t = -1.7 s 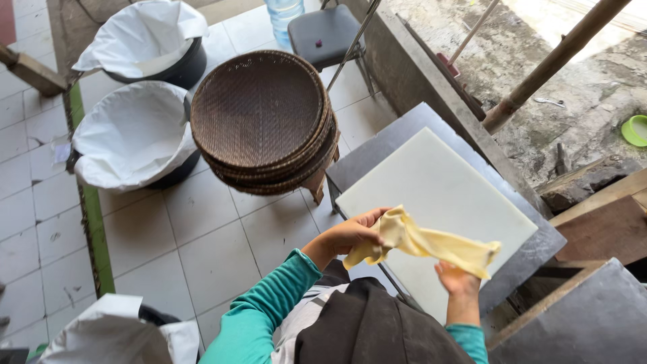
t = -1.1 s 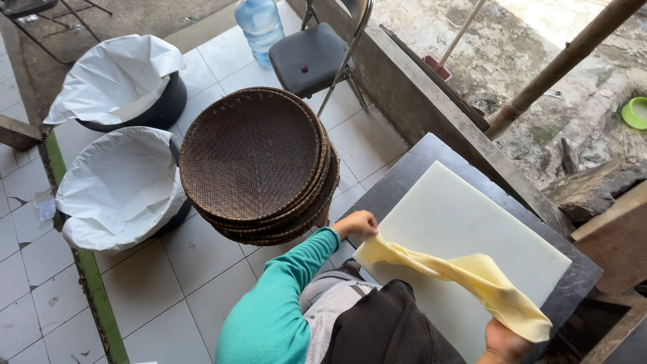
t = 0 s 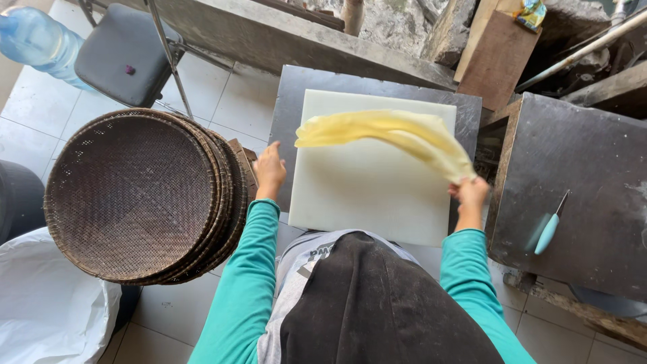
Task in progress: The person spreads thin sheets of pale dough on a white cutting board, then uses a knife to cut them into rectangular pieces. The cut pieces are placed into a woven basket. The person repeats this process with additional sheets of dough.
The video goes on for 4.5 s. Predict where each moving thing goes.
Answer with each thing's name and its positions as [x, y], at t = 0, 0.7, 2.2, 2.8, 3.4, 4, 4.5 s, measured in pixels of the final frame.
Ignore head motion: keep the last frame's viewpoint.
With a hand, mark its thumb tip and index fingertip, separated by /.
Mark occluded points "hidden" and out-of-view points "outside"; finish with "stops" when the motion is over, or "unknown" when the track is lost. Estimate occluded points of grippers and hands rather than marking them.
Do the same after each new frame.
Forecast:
pale dough sheet: [389, 129] [381, 153] [375, 174] [375, 174] [415, 146] [400, 130] [400, 130]
knife with light blue handle: [551, 224] [551, 224] [375, 154] [413, 254] [548, 216] stops
half sheet of pale dough: hidden hidden hidden hidden [329, 163] [360, 192] [382, 207]
left hand: [284, 160]/[277, 141] [330, 165]/[332, 163] [359, 151]/[399, 140] [377, 151]/[401, 137] [399, 105]/[398, 103] [338, 214]/[333, 184] [350, 242]/[354, 232]
right hand: [463, 173]/[462, 171] [432, 185]/[428, 181] [372, 173]/[379, 154] [406, 254]/[426, 247] [383, 194]/[389, 191] [396, 214]/[403, 214] [421, 228]/[431, 225]

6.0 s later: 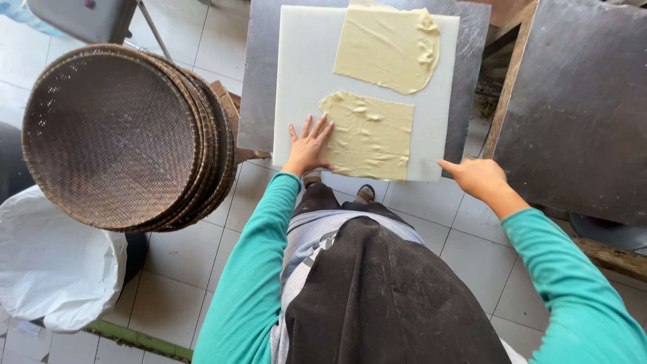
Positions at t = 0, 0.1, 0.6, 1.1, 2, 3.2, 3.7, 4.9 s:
knife with light blue handle: [445, 167] [440, 160] [348, 133] [442, 139] [420, 140] [387, 191] [413, 153] [397, 184]
left hand: [332, 174]/[332, 123] [334, 173]/[331, 120] [330, 157]/[328, 112] [342, 145]/[335, 102] [356, 150]/[350, 122] [383, 130]/[383, 103] [381, 160]/[381, 150] [382, 163]/[398, 150]
right hand: [461, 170]/[438, 162] [453, 166]/[434, 155] [366, 134]/[346, 132] [446, 154]/[447, 136] [410, 149]/[425, 142] [381, 205]/[388, 186] [402, 165]/[414, 162] [391, 204]/[394, 187]

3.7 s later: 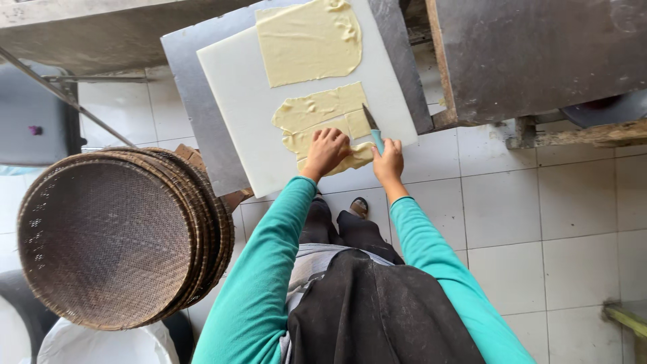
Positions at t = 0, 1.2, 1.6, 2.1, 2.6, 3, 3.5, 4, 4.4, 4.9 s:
knife with light blue handle: [375, 132] [370, 167] [406, 183] [335, 126] [334, 98] [315, 80] [297, 119] [282, 136] [302, 154] [335, 124]
half sheet of pale dough: [323, 123] [332, 139] [332, 139] [332, 139] [318, 145] [314, 155] [314, 155] [314, 155] [314, 155] [324, 160]
left hand: [350, 152]/[346, 142] [353, 154]/[361, 136] [344, 156]/[331, 136] [314, 146]/[299, 123] [296, 128]/[288, 123] [275, 123]/[264, 114] [285, 132]/[303, 105] [275, 137]/[292, 101] [274, 140]/[289, 108] [306, 162]/[300, 154]
right hand: [372, 147]/[382, 140] [377, 188]/[372, 170] [397, 187]/[406, 181] [334, 139]/[338, 119] [339, 116]/[342, 100] [316, 96]/[323, 84] [300, 137]/[300, 119] [289, 153]/[286, 134] [308, 175]/[304, 151] [346, 136]/[349, 128]

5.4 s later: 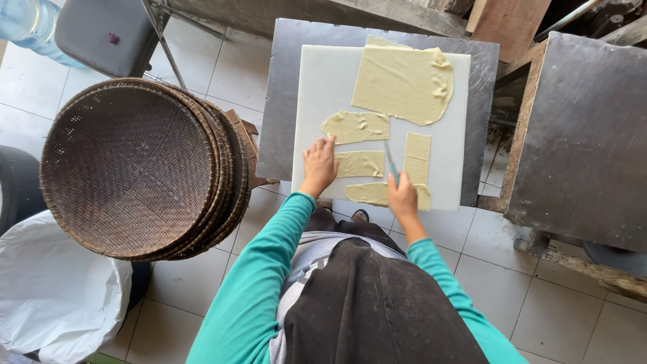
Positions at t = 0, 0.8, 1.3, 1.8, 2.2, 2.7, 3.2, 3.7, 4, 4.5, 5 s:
knife with light blue handle: [391, 165] [351, 180] [341, 163] [392, 175] [380, 165] [401, 145] [407, 161] [392, 189] [392, 193] [393, 193] [397, 203]
half sheet of pale dough: [366, 177] [374, 184] [374, 184] [374, 184] [369, 182] [367, 168] [366, 169] [362, 164] stops
left hand: [338, 160]/[337, 139] [344, 167]/[374, 145] [322, 167]/[353, 151] [339, 165]/[349, 146] [353, 182]/[351, 177] [340, 165]/[340, 155] [338, 180]/[333, 168] [354, 192]/[363, 182] [352, 192]/[361, 183] [351, 191]/[361, 182] [354, 184]/[362, 174]
right hand: [390, 175]/[396, 174] [355, 202]/[357, 181] [340, 185]/[345, 163] [389, 191]/[398, 178] [392, 178]/[393, 174] [398, 159]/[405, 151] [399, 173]/[412, 166] [396, 212]/[395, 194] [396, 211]/[395, 195] [396, 210]/[395, 194] [401, 220]/[400, 202]

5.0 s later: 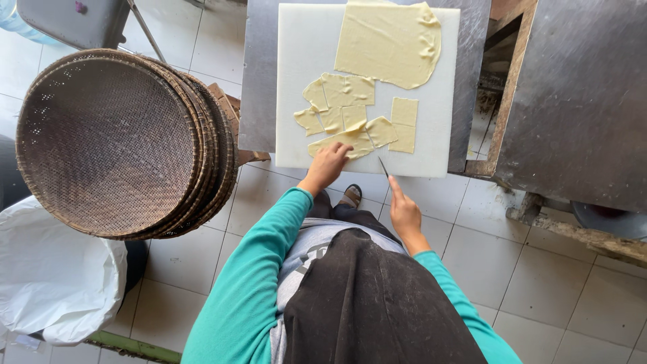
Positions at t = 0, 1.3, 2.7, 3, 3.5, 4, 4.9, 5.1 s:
knife with light blue handle: [387, 174] [487, 113] [543, 126] stops
half sheet of pale dough: [349, 134] [337, 139] [337, 139] [337, 139] [325, 141] [334, 147] [329, 152] [246, 145]
strip of cut dough pieces: [340, 91] [340, 91] [298, 99] [173, 139] [129, 171] stops
left hand: [344, 157]/[351, 147] [307, 97]/[293, 81] [283, 104]/[278, 98] [150, 156]/[134, 153] [297, 132]/[287, 110] [317, 130]/[317, 121] [313, 157]/[309, 150] [222, 159]/[217, 154]
right hand: [392, 192]/[390, 173] [475, 116]/[498, 113] [304, 98]/[306, 90] [160, 119]/[158, 108] [339, 122]/[340, 102] [343, 126]/[345, 120] [328, 151]/[320, 143] [236, 144]/[234, 137]

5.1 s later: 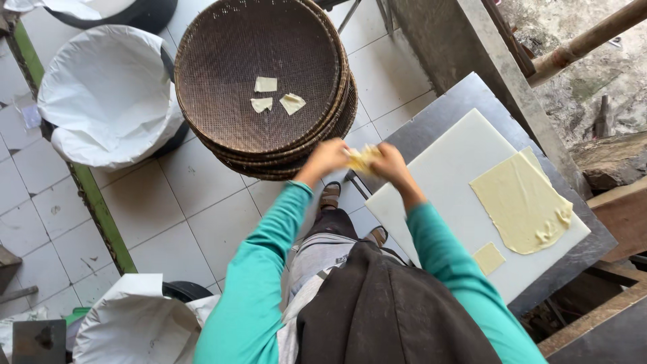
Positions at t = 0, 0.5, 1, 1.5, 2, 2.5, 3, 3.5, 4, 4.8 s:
pale dough sheet: [522, 202] [522, 202] [522, 202] [522, 202] [522, 202] [522, 202] [538, 203] [507, 224] [491, 223] [491, 223]
knife with light blue handle: outside outside outside outside outside outside outside outside outside [505, 220]
half sheet of pale dough: [361, 160] [288, 73] stops
small dough square: [489, 257] [489, 257] [480, 246] [467, 265] [346, 158] [239, 64] stops
small dough square: [472, 276] [472, 276] [456, 268] [505, 246] [332, 107] [264, 78] stops
left hand: [349, 158]/[348, 150] [397, 162]/[399, 137] [462, 260]/[473, 234] [464, 261]/[467, 258] [276, 103]/[264, 96] [436, 161]/[434, 144] [490, 188]/[485, 177] [458, 214]/[464, 194] [446, 195]/[462, 169] [452, 193]/[481, 172]
right hand: [372, 162]/[375, 155] [463, 179]/[490, 169] [467, 260]/[480, 264] [512, 245]/[515, 246] [350, 104]/[354, 89] [520, 243]/[543, 264] [526, 236]/[533, 244] [504, 267]/[530, 270] outside [523, 238]/[510, 218]

